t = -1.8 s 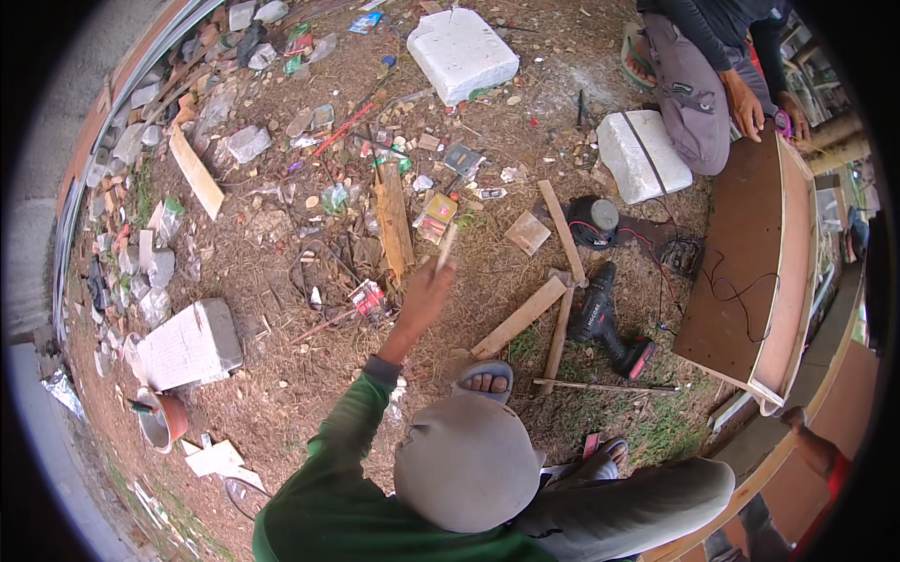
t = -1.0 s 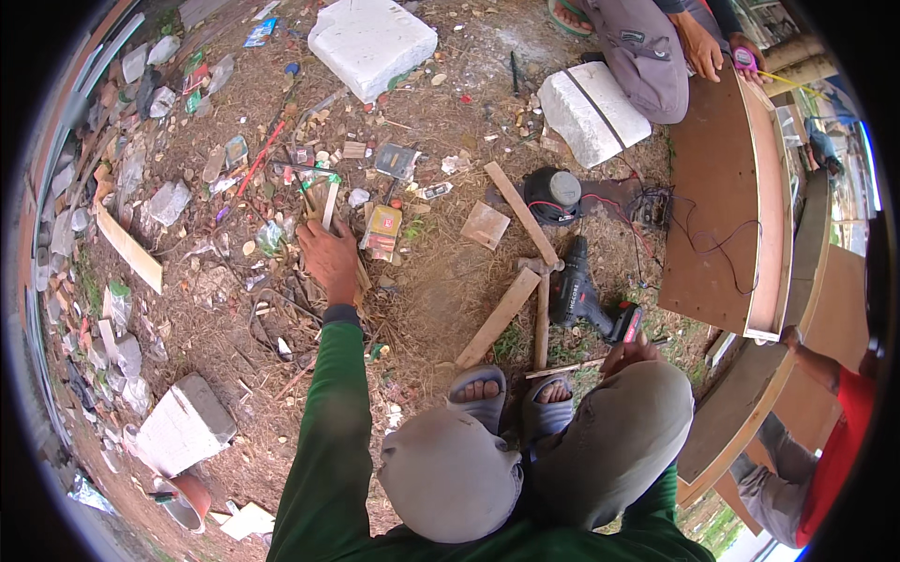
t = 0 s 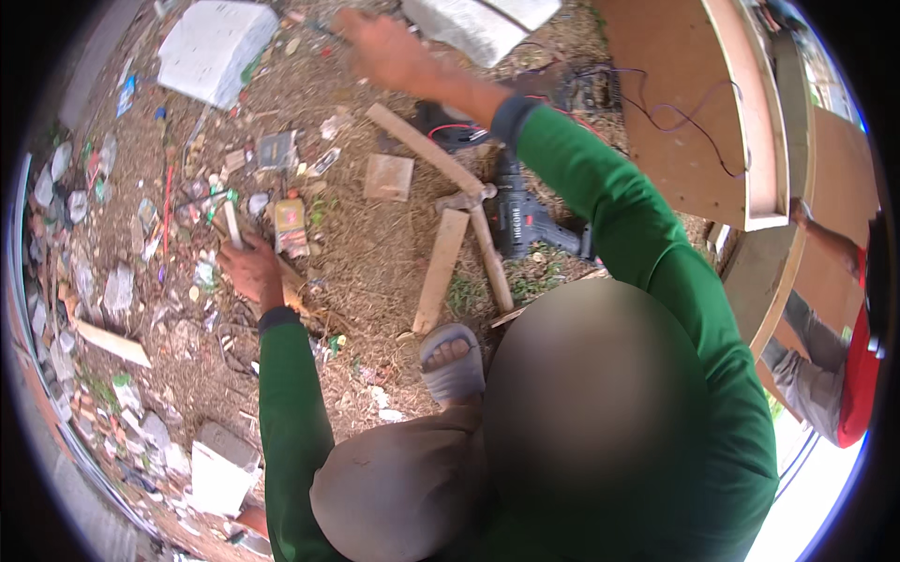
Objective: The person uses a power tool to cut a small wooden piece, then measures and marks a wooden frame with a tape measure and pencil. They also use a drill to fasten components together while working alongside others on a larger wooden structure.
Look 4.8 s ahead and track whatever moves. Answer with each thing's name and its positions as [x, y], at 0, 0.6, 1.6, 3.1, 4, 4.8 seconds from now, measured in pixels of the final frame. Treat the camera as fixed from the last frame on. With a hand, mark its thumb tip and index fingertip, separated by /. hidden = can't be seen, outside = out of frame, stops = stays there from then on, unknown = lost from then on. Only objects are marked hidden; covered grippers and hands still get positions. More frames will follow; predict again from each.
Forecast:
short narrow wooden strip: [233, 225] [264, 220] [504, 309] [499, 255] [452, 308] [381, 253]
dark green pencil: [328, 30] [522, 227] [597, 329] hidden [619, 286] [533, 311]
steel try square with red handle: [599, 340] [599, 340] [584, 338] [616, 286] [542, 325] [495, 318]
left hand: [246, 232]/[232, 247] [281, 234]/[271, 229] [508, 324]/[497, 305] [495, 280]/[500, 272] [463, 334]/[461, 329] [399, 267]/[401, 271]
right hand: [351, 53]/[337, 35] [513, 288]/[509, 248] [576, 347]/[595, 329] [647, 249]/[654, 237] [591, 283]/[603, 272] [530, 317]/[524, 311]

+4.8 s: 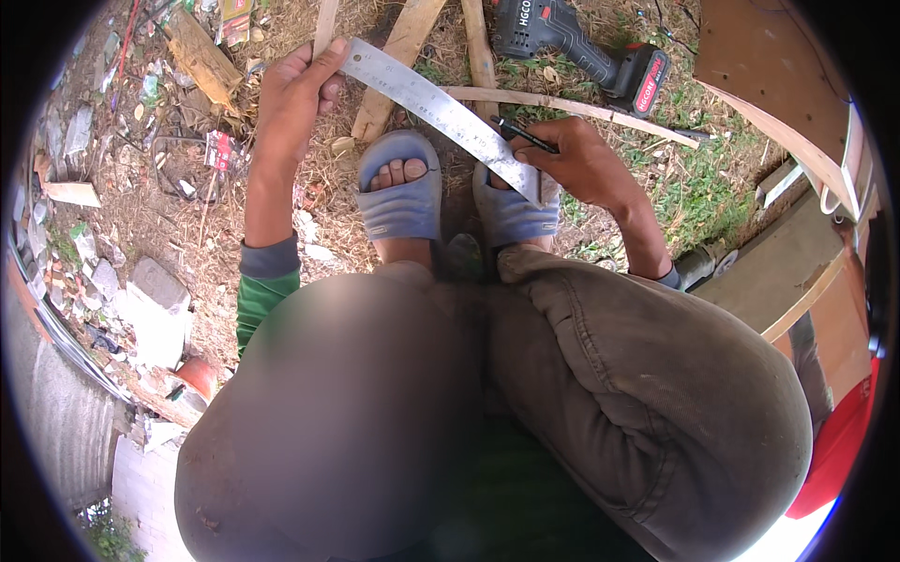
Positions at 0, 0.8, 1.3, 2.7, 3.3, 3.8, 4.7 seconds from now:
short narrow wooden strip: [326, 25] [409, 91] [435, 111] [438, 133] [432, 134] [429, 119] [437, 122]
dark green pencil: [526, 135] [515, 71] [522, 74] [558, 58] [559, 58] [540, 72] [538, 83]
steel try square with red handle: [467, 131] [485, 50] [486, 64] [526, 47] [526, 44] [514, 60] [515, 73]
left hand: [344, 42]/[352, 55] [391, 77]/[428, 87] [424, 95]/[452, 99] [427, 126]/[443, 115] [427, 127]/[450, 120] [446, 140]/[440, 134] [453, 145]/[444, 134]
right hand: [523, 153]/[517, 147] [468, 96]/[484, 108] [478, 99]/[500, 113] [512, 68]/[528, 91] [512, 68]/[528, 91] [493, 81]/[514, 103] [501, 89]/[516, 109]

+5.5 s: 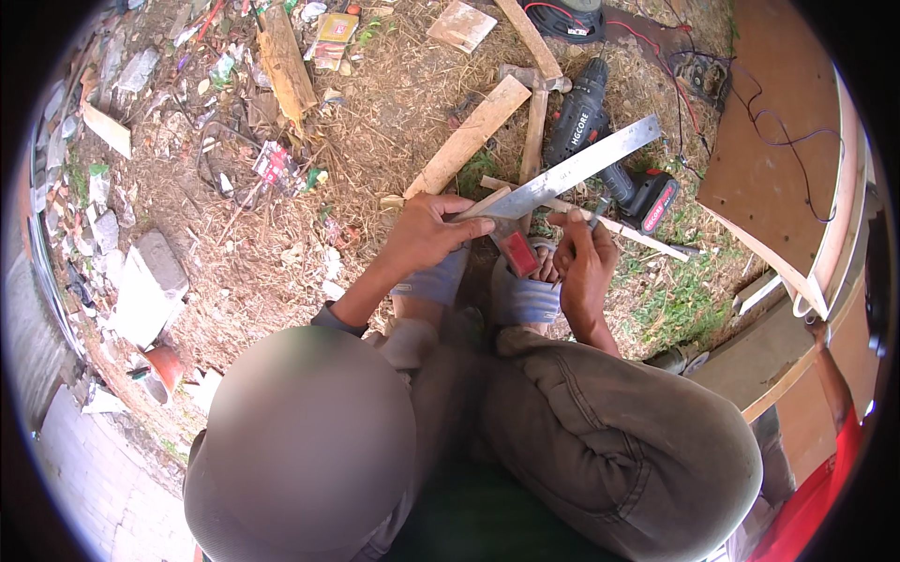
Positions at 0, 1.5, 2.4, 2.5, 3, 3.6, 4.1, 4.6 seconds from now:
short narrow wooden strip: [478, 207] [483, 207] [481, 211] [481, 211] [481, 205] [480, 207] [477, 200] [415, 163]
dark green pencil: [595, 216] [530, 264] [523, 260] [524, 262] [520, 252] [525, 233] [527, 232] [521, 187]
steel try square with red handle: [551, 183] [546, 188] [553, 187] [553, 187] [556, 182] [558, 182] [556, 183] [565, 156]
left hand: [488, 228]/[483, 217] [485, 230]/[480, 213] [482, 232]/[477, 216] [482, 233]/[477, 218] [483, 227]/[479, 213] [490, 228]/[481, 213] [457, 210]/[469, 221] [406, 161]/[429, 155]
right hand: [579, 212]/[562, 240] [505, 251]/[504, 238] [497, 247]/[500, 236] [497, 248]/[499, 237] [500, 239]/[500, 230] [501, 256]/[532, 231] [505, 256]/[533, 236] [508, 201]/[528, 183]

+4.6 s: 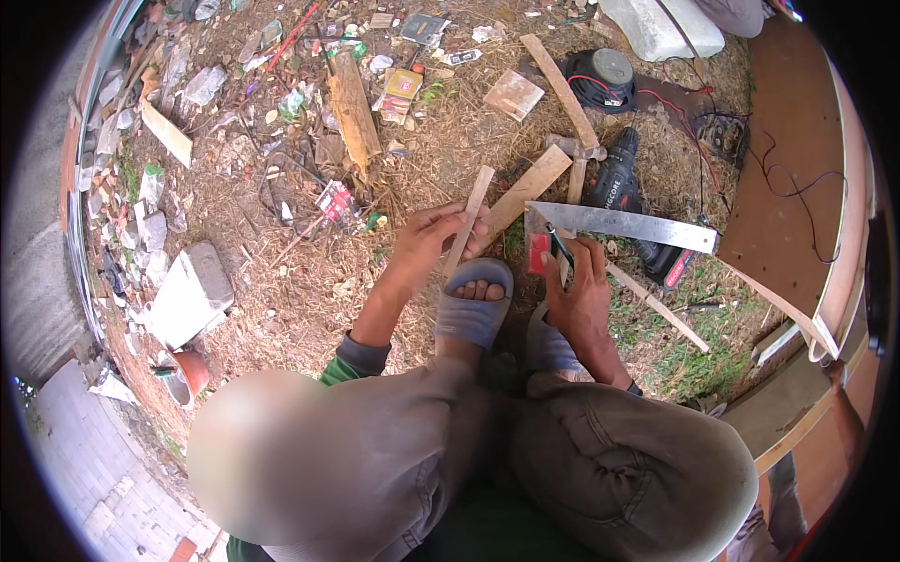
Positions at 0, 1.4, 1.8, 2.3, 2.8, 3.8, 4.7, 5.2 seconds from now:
short narrow wooden strip: [468, 218] [384, 177] [409, 166] [447, 151] [489, 172] [436, 190] [412, 171] [409, 181]
dark green pencil: [560, 246] [473, 207] [473, 193] [539, 281] [547, 271] [556, 266] hidden hidden
steel try square with red handle: [598, 222] [489, 146] [478, 120] [476, 129] stops
left hand: [461, 215]/[481, 212] [376, 185]/[397, 174] [400, 182]/[421, 171] [445, 170]/[465, 173] [481, 192]/[497, 195] [427, 215]/[443, 212] [406, 187]/[421, 192] [397, 197]/[419, 197]
right hand: [547, 258]/[565, 242] [494, 236]/[496, 215] [492, 215]/[493, 189] [555, 288]/[548, 268] [558, 278]/[556, 260] [554, 275]/[558, 256] [614, 256]/[618, 250] [614, 277]/[619, 269]

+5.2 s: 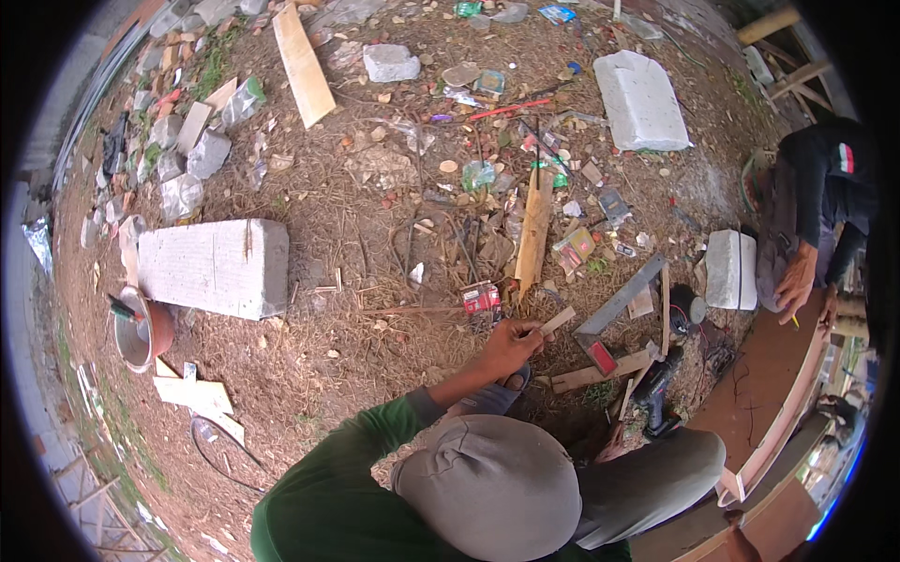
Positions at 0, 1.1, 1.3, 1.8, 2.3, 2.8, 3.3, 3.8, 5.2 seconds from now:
short narrow wooden strip: [554, 323] [554, 318] [540, 335] [545, 366] [574, 364] [564, 273] [350, 174] [336, 168] [559, 365]
black and red cordless drill: [654, 393] [654, 393] [656, 389] [674, 443] [634, 478] [617, 464] [623, 463] [621, 462] [537, 431]
left hand: [542, 331]/[552, 337] [546, 323]/[550, 327] [531, 342]/[532, 345] [533, 372]/[531, 376] [563, 367]/[562, 374] [563, 289]/[550, 294] [363, 187]/[351, 190] [345, 180]/[332, 177] [562, 399]/[554, 376]
right hand: [610, 426]/[615, 421] [601, 432]/[614, 425] [638, 419]/[665, 395] [657, 440]/[681, 435] [611, 463]/[615, 449] [589, 443]/[594, 429] [589, 441]/[594, 429] [586, 444]/[591, 434] [695, 395]/[700, 390]

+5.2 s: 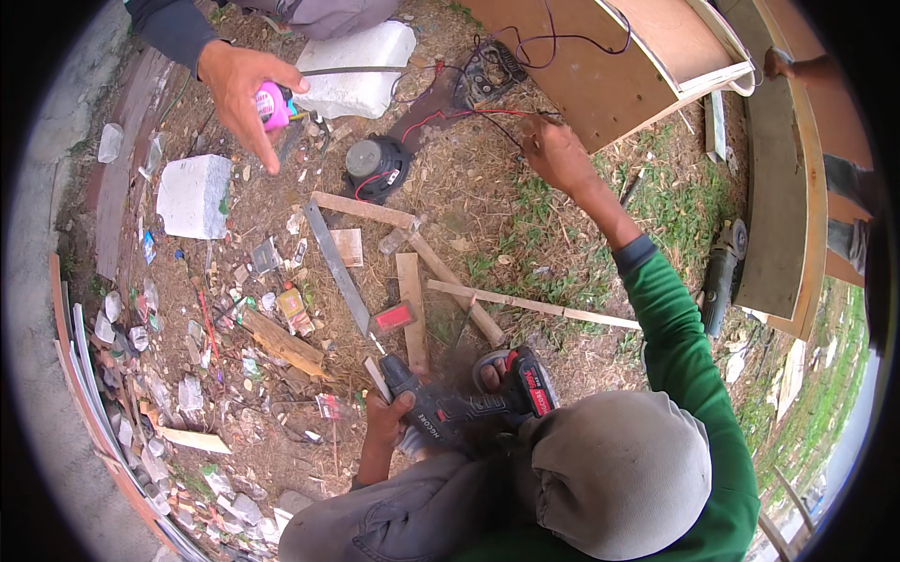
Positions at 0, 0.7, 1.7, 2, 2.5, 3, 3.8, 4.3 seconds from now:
short narrow wooden strip: [378, 379] [385, 405] [375, 466] [371, 424] [419, 373] [428, 375] [430, 379] [422, 377]
black and red cordless drill: [453, 414] [448, 429] [432, 473] [433, 448] [455, 418] stops
small metal drill bit: [537, 122] [488, 218] [410, 364] [427, 360] [478, 311] [469, 333] [471, 340] [461, 342]
left hand: [409, 394]/[409, 368] [419, 422]/[419, 394] [421, 481]/[407, 453] [410, 441]/[404, 409] [453, 410]/[448, 381] [461, 406]/[455, 385] [464, 410]/[457, 386] [458, 407]/[449, 389]
right hand: [524, 136]/[520, 123] [484, 218]/[474, 208] [406, 367]/[401, 366] [436, 361]/[432, 357] [494, 313]/[486, 309] [480, 315]/[469, 306] [474, 324]/[474, 320] [473, 330]/[458, 311]

